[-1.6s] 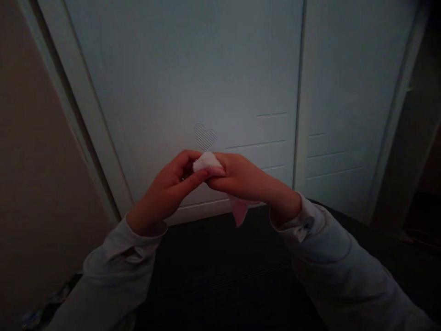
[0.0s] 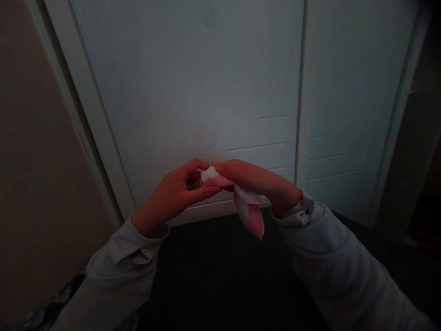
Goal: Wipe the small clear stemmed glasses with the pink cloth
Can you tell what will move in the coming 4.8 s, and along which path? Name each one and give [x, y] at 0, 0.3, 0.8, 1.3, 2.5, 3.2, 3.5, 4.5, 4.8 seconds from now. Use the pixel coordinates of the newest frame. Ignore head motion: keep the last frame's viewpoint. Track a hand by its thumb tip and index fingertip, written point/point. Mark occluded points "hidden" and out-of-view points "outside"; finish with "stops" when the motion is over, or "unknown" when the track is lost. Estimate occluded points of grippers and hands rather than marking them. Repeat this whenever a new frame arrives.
small clear stemmed glass: [198, 181] [200, 188] [200, 192] [203, 179] [219, 182] [218, 190] [216, 189] [207, 174] [207, 175]
left hand: [218, 189]/[215, 178] [219, 198]/[218, 186] [211, 202]/[212, 194] [211, 194]/[205, 179] [209, 197]/[210, 192] [212, 212]/[224, 174] [213, 209]/[222, 174] [211, 196]/[208, 165] [210, 194]/[211, 165]
right hand: [210, 168]/[212, 189] [210, 173]/[218, 194] [209, 179]/[222, 194] unknown

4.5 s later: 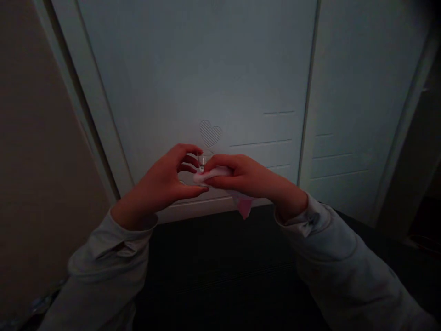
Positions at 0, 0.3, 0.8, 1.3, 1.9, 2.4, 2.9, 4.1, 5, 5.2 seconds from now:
small clear stemmed glass: [203, 166] [203, 168] [204, 171] [208, 173] [202, 171] [196, 166] [195, 159] [201, 163] stops
left hand: [207, 190]/[204, 157] [205, 187]/[208, 157] [206, 192]/[206, 161] [209, 190]/[212, 153] [205, 175]/[209, 170] [199, 171]/[201, 161] [198, 167]/[200, 153] [202, 171]/[208, 160] [207, 174]/[207, 161] [207, 175]/[207, 161]
right hand: [207, 182]/[200, 180] [209, 188]/[204, 187] [207, 167]/[208, 156] [211, 163]/[214, 165] [206, 166]/[213, 166] [208, 154]/[209, 162] [204, 156]/[205, 165] [207, 162]/[213, 155] [204, 165]/[207, 155] [207, 157]/[210, 162]

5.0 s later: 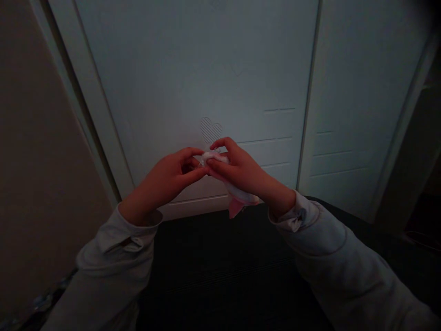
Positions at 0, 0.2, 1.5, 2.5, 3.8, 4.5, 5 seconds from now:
small clear stemmed glass: [203, 163] [206, 163] [204, 159] [217, 197] [225, 237] [230, 233] [233, 229]
pink and white cloth: [236, 188] [235, 186] [235, 182] [250, 207] [261, 232] [263, 229] [264, 228]
left hand: [210, 171]/[210, 158] [210, 172]/[209, 158] [210, 171]/[209, 155] [221, 207]/[227, 195] [227, 245]/[231, 241] [233, 250]/[228, 237] [228, 239]/[232, 242]
right hand: [207, 162]/[209, 152] [210, 154]/[213, 159] [212, 149]/[213, 158] [228, 201]/[235, 198] [229, 245]/[236, 245] [236, 225]/[240, 235] [233, 236]/[242, 232]

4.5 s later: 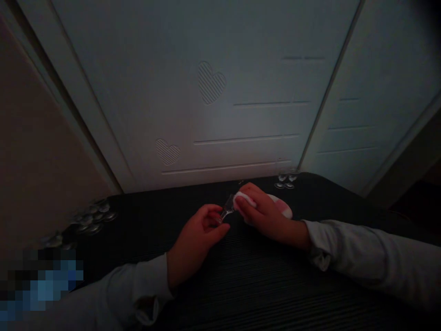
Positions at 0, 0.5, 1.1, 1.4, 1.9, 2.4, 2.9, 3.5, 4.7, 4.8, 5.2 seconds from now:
left hand: [231, 225]/[225, 212] [226, 214]/[230, 217] [223, 209]/[225, 219] [227, 213]/[230, 226] [231, 222]/[230, 215] [232, 222]/[234, 216] [233, 218]/[234, 214] [230, 215]/[230, 213] [230, 219]/[229, 212] [228, 218]/[229, 213] [232, 228]/[234, 222]
right hand: [236, 200]/[239, 210] [231, 211]/[242, 207] [236, 206]/[238, 209] [233, 211]/[242, 211] [239, 201]/[240, 212] [233, 214]/[243, 208] [234, 208]/[238, 204] [239, 198]/[239, 204] [241, 199]/[240, 201] [239, 201]/[238, 196] [235, 217]/[232, 198]

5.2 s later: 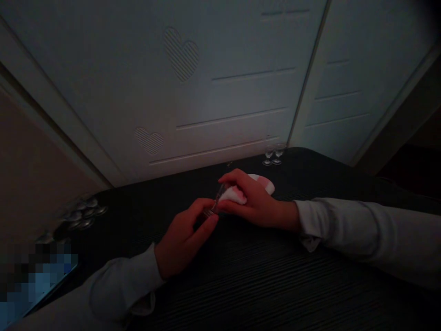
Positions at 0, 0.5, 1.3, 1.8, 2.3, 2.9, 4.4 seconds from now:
small clear stemmed glass: [218, 198] [218, 200] [212, 205] [211, 211] stops
pink and white cloth: [248, 188] [244, 191] [243, 192] [244, 196] [244, 198] [247, 190] [249, 191]
left hand: [217, 216]/[221, 209] [208, 209]/[215, 210] [209, 203]/[206, 197] [214, 216]/[214, 204] [215, 213]/[209, 204] [212, 209]/[202, 198] [207, 196]/[205, 207]
right hand: [220, 205]/[217, 185] [228, 188]/[223, 192] [220, 199]/[224, 200] [217, 202]/[221, 204] [222, 198]/[225, 194] [218, 219]/[214, 201] [215, 224]/[212, 202]

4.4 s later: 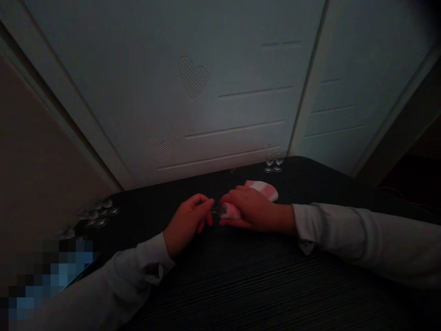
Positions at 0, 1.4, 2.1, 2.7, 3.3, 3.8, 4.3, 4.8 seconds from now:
small clear stemmed glass: [218, 211] [227, 204] [225, 205] stops
left hand: [214, 199]/[212, 209] [229, 222]/[225, 221] [226, 220]/[223, 220] [224, 215]/[224, 219] [222, 211]/[225, 223] [217, 206]/[224, 219] [222, 214]/[226, 217] [224, 217]/[227, 217]
right hand: [221, 225]/[219, 205] [233, 191]/[227, 203] [225, 205]/[223, 199] [233, 189]/[220, 193] [227, 199]/[228, 204] [225, 203]/[220, 193] [226, 200]/[228, 203] [225, 202]/[223, 200]

